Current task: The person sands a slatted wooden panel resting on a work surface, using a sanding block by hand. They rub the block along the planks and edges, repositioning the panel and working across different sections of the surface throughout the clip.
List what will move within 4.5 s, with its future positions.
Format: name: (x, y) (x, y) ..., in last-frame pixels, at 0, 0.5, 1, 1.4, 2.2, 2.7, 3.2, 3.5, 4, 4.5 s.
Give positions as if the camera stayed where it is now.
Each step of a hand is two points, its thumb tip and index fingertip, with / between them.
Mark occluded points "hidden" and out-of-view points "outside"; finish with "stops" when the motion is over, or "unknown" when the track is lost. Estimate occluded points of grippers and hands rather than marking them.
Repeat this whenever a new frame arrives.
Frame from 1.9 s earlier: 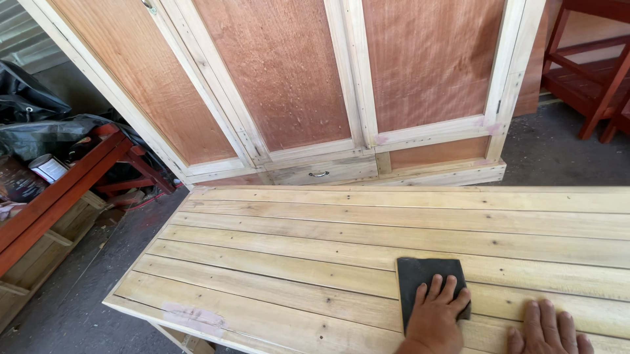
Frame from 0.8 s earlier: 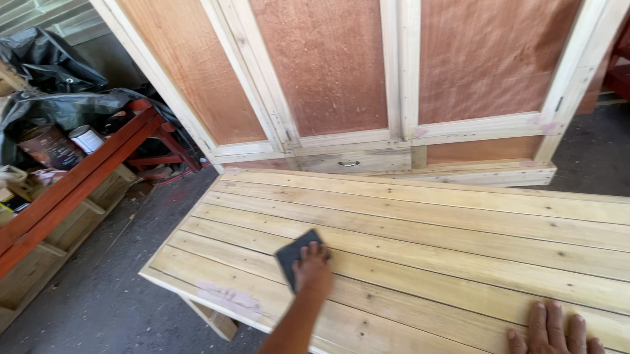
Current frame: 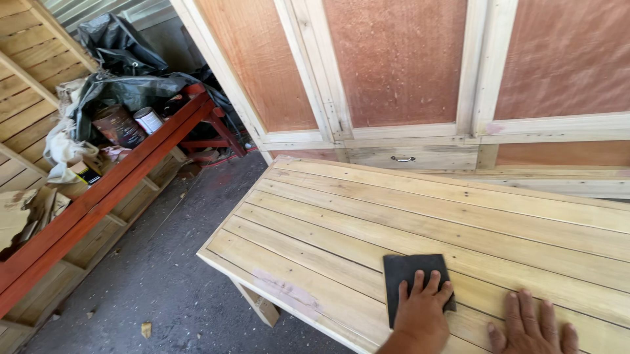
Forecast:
dark gray sandpaper sheet: (417, 285) (421, 277) (374, 241) (349, 230) (388, 221) (320, 234) (331, 249) (403, 265) (336, 253) (271, 238)
left hand: (438, 309)/(445, 281) (439, 306)/(447, 274) (400, 252)/(395, 224) (368, 240)/(374, 218) (414, 231)/(409, 206) (344, 237)/(340, 215) (354, 259)/(356, 233) (427, 291)/(430, 258) (358, 267)/(352, 238) (294, 243)/(288, 225)
right hand: (491, 312)/(513, 287) (489, 319)/(509, 289) (481, 322)/(503, 290) (478, 314)/(501, 279) (456, 308)/(481, 274) (462, 301)/(475, 271) (472, 305)/(486, 274) (439, 306)/(452, 276) (404, 297)/(418, 267) (384, 291)/(396, 260)

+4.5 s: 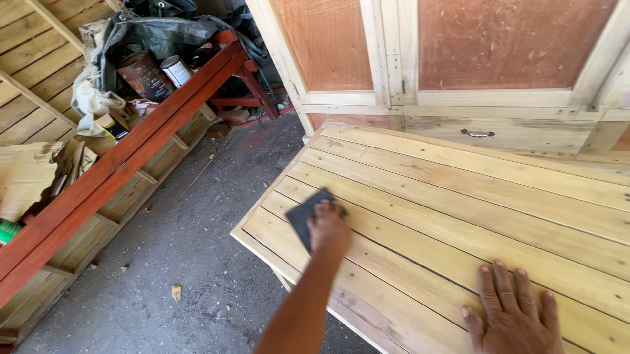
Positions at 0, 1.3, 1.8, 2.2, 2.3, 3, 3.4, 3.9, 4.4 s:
dark gray sandpaper sheet: (315, 217) (426, 267) outside outside outside outside outside outside outside
left hand: (343, 225)/(336, 202) (464, 287)/(462, 247) outside outside outside outside outside outside outside
right hand: (468, 305)/(486, 266) outside/(572, 309) unknown

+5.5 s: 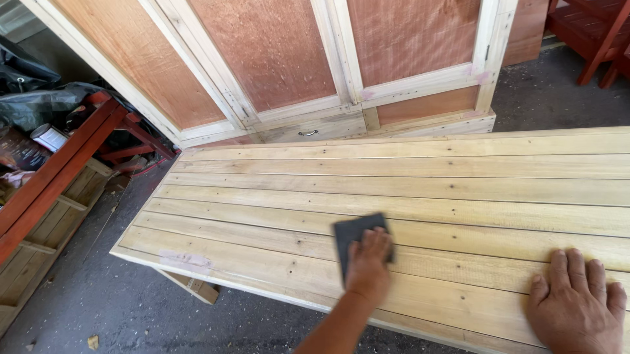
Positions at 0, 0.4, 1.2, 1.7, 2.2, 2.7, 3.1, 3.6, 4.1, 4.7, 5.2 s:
dark gray sandpaper sheet: (362, 244) (483, 269) (356, 222) (418, 223) (500, 228) (395, 207) (384, 196) (489, 221) (424, 220) (329, 219) (347, 213)
left hand: (390, 267)/(393, 233) (495, 298)/(507, 268) (388, 238)/(388, 207) (436, 247)/(438, 211) (519, 250)/(515, 210) (428, 222)/(417, 189) (413, 208)/(405, 176) (502, 246)/(512, 206) (450, 239)/(443, 198) (365, 224)/(349, 194) (366, 228)/(368, 198)
right hand: (533, 262)/(560, 232) (536, 262)/(557, 234) (537, 262)/(559, 231) (534, 268)/(559, 236) (533, 269)/(556, 236) (535, 273)/(569, 245) (536, 273)/(568, 246) (542, 269)/(567, 239) (543, 265)/(568, 235) (536, 258)/(570, 229) (483, 262)/(511, 230)

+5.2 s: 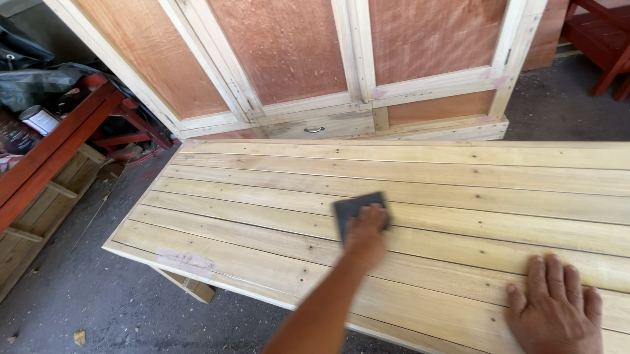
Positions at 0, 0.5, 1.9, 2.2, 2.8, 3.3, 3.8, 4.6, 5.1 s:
dark gray sandpaper sheet: (361, 217) (386, 241) (324, 215) (234, 202) (262, 198) (347, 205) (394, 215) (369, 225) (229, 231)
left hand: (381, 234)/(384, 202) (401, 260)/(399, 225) (339, 230)/(339, 201) (264, 199)/(255, 180) (288, 200)/(286, 181) (360, 216)/(364, 186) (416, 230)/(413, 194) (385, 239)/(384, 210) (260, 231)/(253, 210)
right hand: (510, 278)/(541, 245) (417, 270)/(432, 237) (371, 246)/(383, 215) (371, 242)/(384, 212) (374, 238)/(391, 211) (403, 235)/(416, 206) (488, 230)/(520, 202) (416, 247)/(435, 216) (399, 249)/(415, 219)

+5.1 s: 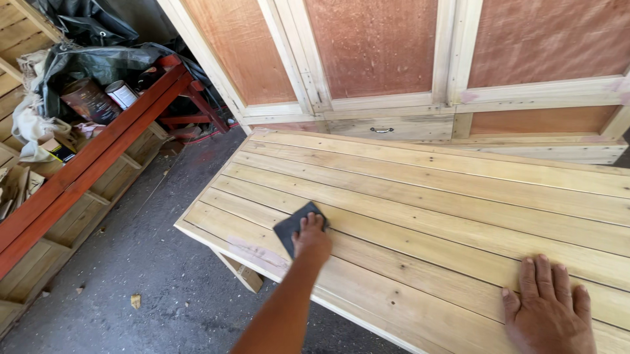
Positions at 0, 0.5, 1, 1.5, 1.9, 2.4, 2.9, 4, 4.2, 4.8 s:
dark gray sandpaper sheet: (300, 228) (314, 233) (361, 267) (352, 257) (283, 237) (345, 245) (436, 253) (437, 212) (514, 231) (441, 249)
left hand: (333, 233)/(326, 210) (332, 247)/(336, 217) (378, 289)/(381, 252) (372, 272)/(366, 235) (313, 242)/(308, 214) (360, 261)/(365, 230) (455, 270)/(455, 231) (475, 228)/(473, 195) (545, 260)/(547, 217) (475, 272)/(476, 234)
right hand: (503, 282)/(528, 250) (416, 281)/(421, 246) (421, 281)/(429, 248) (421, 279)/(433, 246) (424, 278)/(432, 247) (439, 273)/(450, 238) (472, 269)/(489, 232) outside outside outside

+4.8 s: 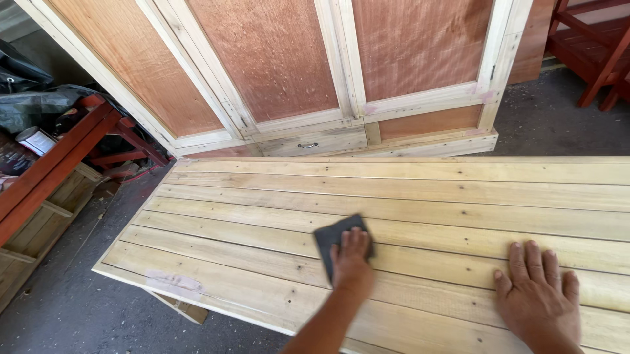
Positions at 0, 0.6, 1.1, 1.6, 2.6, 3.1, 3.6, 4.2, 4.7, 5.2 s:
dark gray sandpaper sheet: (343, 246) (362, 246) (564, 301) (502, 266) (521, 314) (600, 306) outside outside outside outside
left hand: (370, 261)/(369, 228) (389, 273)/(389, 236) (579, 346)/(612, 315) (534, 296)/(533, 255) (549, 353)/(564, 314) outside outside outside outside outside

